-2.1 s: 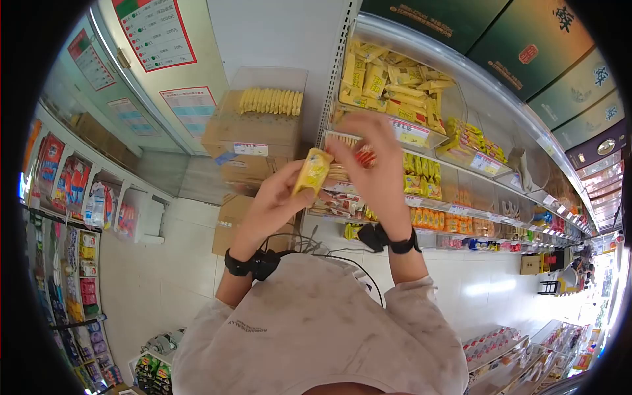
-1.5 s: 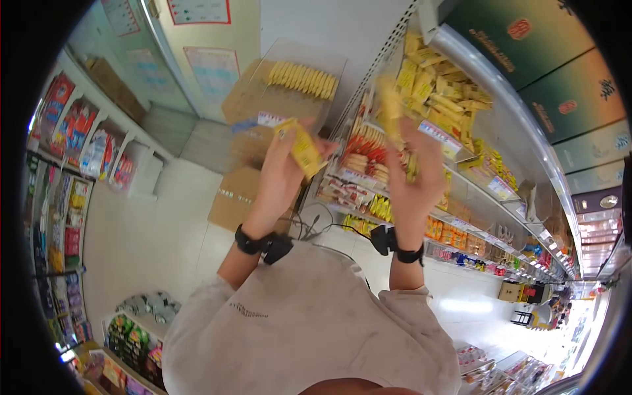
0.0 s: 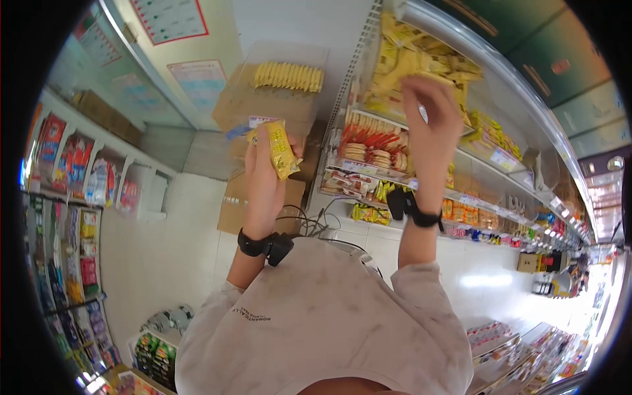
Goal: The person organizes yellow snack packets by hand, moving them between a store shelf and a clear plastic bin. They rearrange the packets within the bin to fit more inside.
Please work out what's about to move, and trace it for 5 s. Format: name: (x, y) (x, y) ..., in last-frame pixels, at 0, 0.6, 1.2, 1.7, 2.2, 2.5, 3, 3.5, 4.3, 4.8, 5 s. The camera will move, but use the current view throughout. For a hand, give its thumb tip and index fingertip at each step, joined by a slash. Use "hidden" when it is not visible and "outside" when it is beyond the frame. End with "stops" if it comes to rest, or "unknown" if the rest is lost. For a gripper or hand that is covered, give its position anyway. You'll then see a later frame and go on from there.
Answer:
first bunch of yellow snack packets: (280, 150) (241, 151) (222, 185) (212, 182) (230, 181) (212, 189) (180, 214) (189, 189) (223, 174) (201, 177) (210, 167)
yellow snack packet: hidden (258, 103) (258, 103) (258, 103) (258, 103) (258, 103) (254, 94) (249, 81) (226, 174) hidden hidden
yellow snack packet: hidden hidden hidden (404, 50) (231, 180) hidden hidden hidden hidden hidden hidden
left hand: (258, 129)/(283, 129) (245, 135)/(247, 128) (220, 162)/(231, 159) (194, 161)/(220, 159) (217, 156)/(242, 158) (189, 171)/(213, 167) (156, 208)/(178, 200) (162, 183)/(188, 178) (207, 154)/(229, 153) (180, 167)/(207, 160) (186, 156)/(215, 151)
right hand: (406, 94)/(409, 79) (378, 143)/(376, 133) (394, 76)/(404, 69) (405, 68)/(414, 53) (227, 167)/(227, 154) (203, 174)/(203, 164) (250, 109)/(251, 106) (253, 80)/(251, 75) (221, 164)/(222, 148) (198, 175)/(201, 157) (211, 166)/(213, 146)

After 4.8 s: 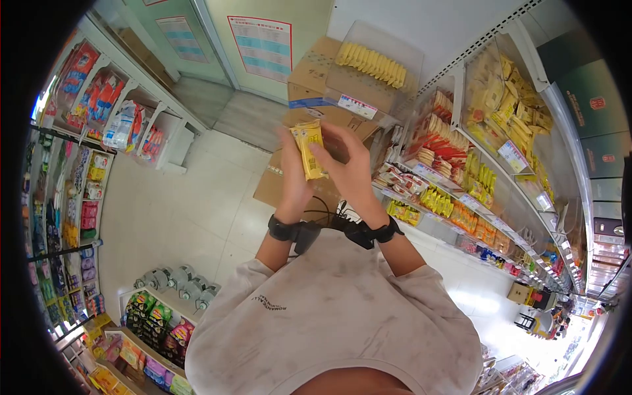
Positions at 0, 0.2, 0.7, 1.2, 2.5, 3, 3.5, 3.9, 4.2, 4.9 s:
first bunch of yellow snack packets: (311, 149) (324, 140) (362, 101) (367, 58) (348, 67) (350, 68) (350, 67) (355, 67) (356, 67) (366, 76)
left hand: (282, 129)/(316, 131) (292, 120)/(325, 123) (345, 92)/(348, 87) (356, 60)/(346, 58) (354, 84)/(347, 80) (357, 91)/(357, 85) (359, 93)/(357, 87) (361, 89)/(353, 88) (366, 89)/(357, 85) (466, 156)/(467, 148)
right hand: (315, 147)/(321, 128) (328, 141)/(335, 120) (354, 113)/(360, 90) (361, 70)/(362, 73) (351, 71)/(357, 69) (355, 72)/(356, 80) (364, 76)/(367, 70) (466, 151)/(462, 139) (542, 176)/(540, 165) (527, 150)/(527, 139)

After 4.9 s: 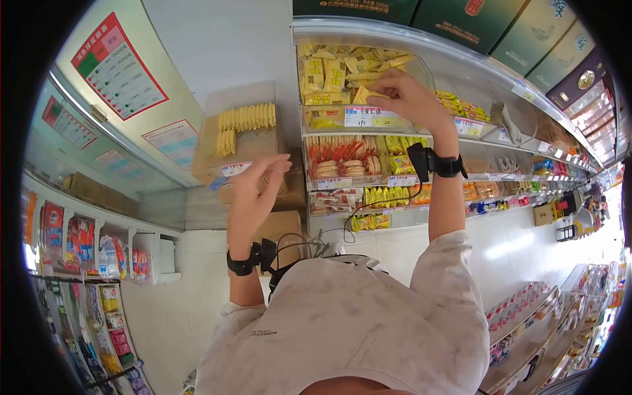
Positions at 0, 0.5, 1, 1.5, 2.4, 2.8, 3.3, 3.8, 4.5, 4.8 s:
second bunch of yellow snack packets: (367, 96) (303, 165) (267, 163) (265, 166) (278, 182) (296, 180) (270, 176) (251, 176) (249, 186) (252, 189)
yellow snack packet: hidden hidden hidden hidden (296, 161) (297, 180) hidden hidden hidden hidden
yellow snack packet: (335, 75) (335, 75) (335, 75) (335, 75) (335, 75) (335, 75) (335, 75) (293, 102) (254, 182) (258, 184)
left hand: (281, 167)/(285, 157) (311, 168)/(310, 145) (251, 148)/(266, 135) (255, 147)/(262, 130) (252, 154)/(283, 149) (277, 155)/(303, 148) (264, 154)/(261, 140) (240, 161)/(236, 144) (239, 174)/(234, 153) (244, 176)/(240, 156)
right hand: (371, 98)/(372, 86) (331, 137)/(334, 129) (343, 94)/(351, 88) (291, 186)/(291, 174) (326, 153)/(300, 140) (312, 172)/(297, 161) (342, 87)/(352, 80) (305, 126)/(312, 102) (351, 87)/(354, 72) (363, 75)/(364, 61)

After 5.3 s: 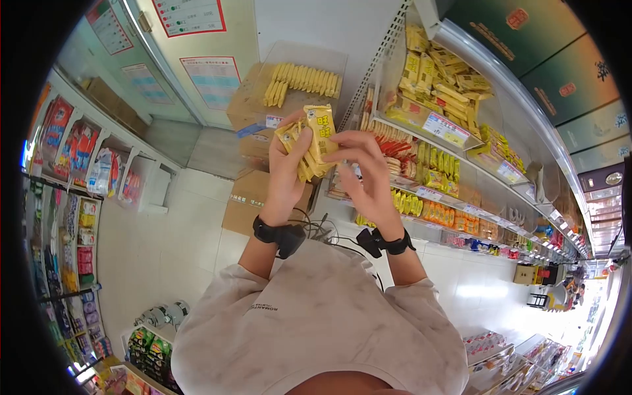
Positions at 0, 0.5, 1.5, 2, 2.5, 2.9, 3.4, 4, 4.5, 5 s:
second bunch of yellow snack packets: (308, 145) (249, 160) (246, 122) (290, 82) (295, 91) (290, 94) (294, 94) (293, 93) (296, 90) (294, 88)
yellow snack packet: (321, 130) (262, 149) hidden hidden hidden hidden hidden hidden hidden hidden
left hand: (307, 131)/(305, 113) (246, 150)/(237, 127) (245, 114)/(239, 100) (286, 87)/(284, 87) (285, 100)/(284, 94) (284, 104)/(283, 91) (285, 103)/(286, 93) (289, 93)/(286, 95) (295, 102)/(301, 94) (298, 106)/(299, 94)
right hand: (333, 175)/(335, 155) (261, 162)/(264, 144) (244, 144)/(258, 116) (286, 90)/(303, 90) (291, 97)/(303, 100) (285, 87)/(297, 98) (295, 97)/(298, 102) (296, 87)/(298, 98) (308, 89)/(319, 86) (312, 94)/(326, 87)

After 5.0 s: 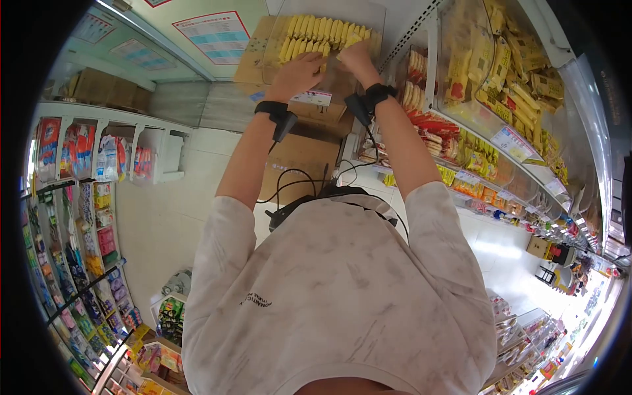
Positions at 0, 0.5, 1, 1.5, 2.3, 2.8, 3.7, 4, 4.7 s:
third bunch of yellow snack packets: hidden hidden hidden hidden hidden hidden (550, 154) (558, 167) (499, 150)
left hand: (324, 72)/(325, 56) (321, 75)/(322, 61) (319, 77)/(322, 70) (320, 74)/(323, 65) (292, 91)/(293, 77) (260, 161)/(264, 140) (409, 214)/(417, 198) (456, 200)/(458, 188) (499, 159)/(502, 142)
right hand: (340, 53)/(356, 44) (326, 61)/(326, 57) (329, 64)/(329, 64) (329, 65)/(328, 64) (330, 67)/(335, 60) (338, 157)/(328, 136) (540, 145)/(545, 146) (557, 159)/(557, 157) (563, 186)/(574, 177)

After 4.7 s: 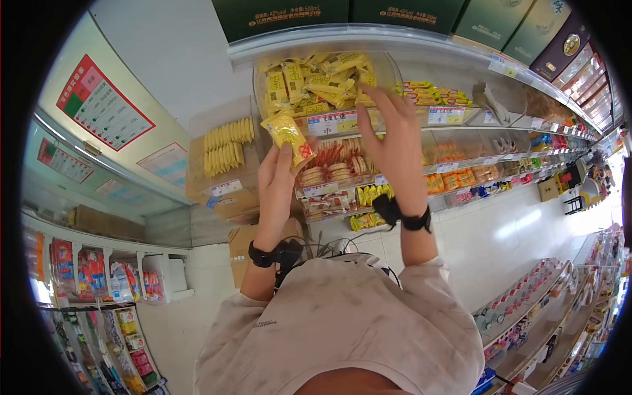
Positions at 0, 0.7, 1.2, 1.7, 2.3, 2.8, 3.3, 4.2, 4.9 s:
third bunch of yellow snack packets: (290, 139) (257, 159) (258, 154) (242, 169) (241, 162) (241, 167) (237, 171) (199, 221) (212, 192)
yellow snack packet: hidden (353, 90) (267, 156) (243, 168) hidden hidden hidden hidden hidden
yellow snack packet: hidden hidden hidden (349, 94) (246, 162) (243, 166) hidden hidden hidden
yellow snack packet: hidden hidden hidden hidden hidden (346, 82) (239, 171) hidden hidden
left hand: (285, 145)/(298, 131) (264, 166)/(263, 144) (242, 158)/(251, 137) (248, 163)/(247, 152) (232, 161)/(242, 146) (228, 165)/(240, 156) (220, 174)/(242, 159) (196, 217)/(200, 203) (197, 196)/(214, 190)
right hand: (366, 105)/(367, 87) (362, 115)/(365, 103) (283, 182)/(284, 151) (337, 92)/(343, 74) (261, 183)/(259, 166) (342, 84)/(343, 73) (261, 201)/(247, 195) (209, 231)/(201, 205) (212, 198)/(219, 184)

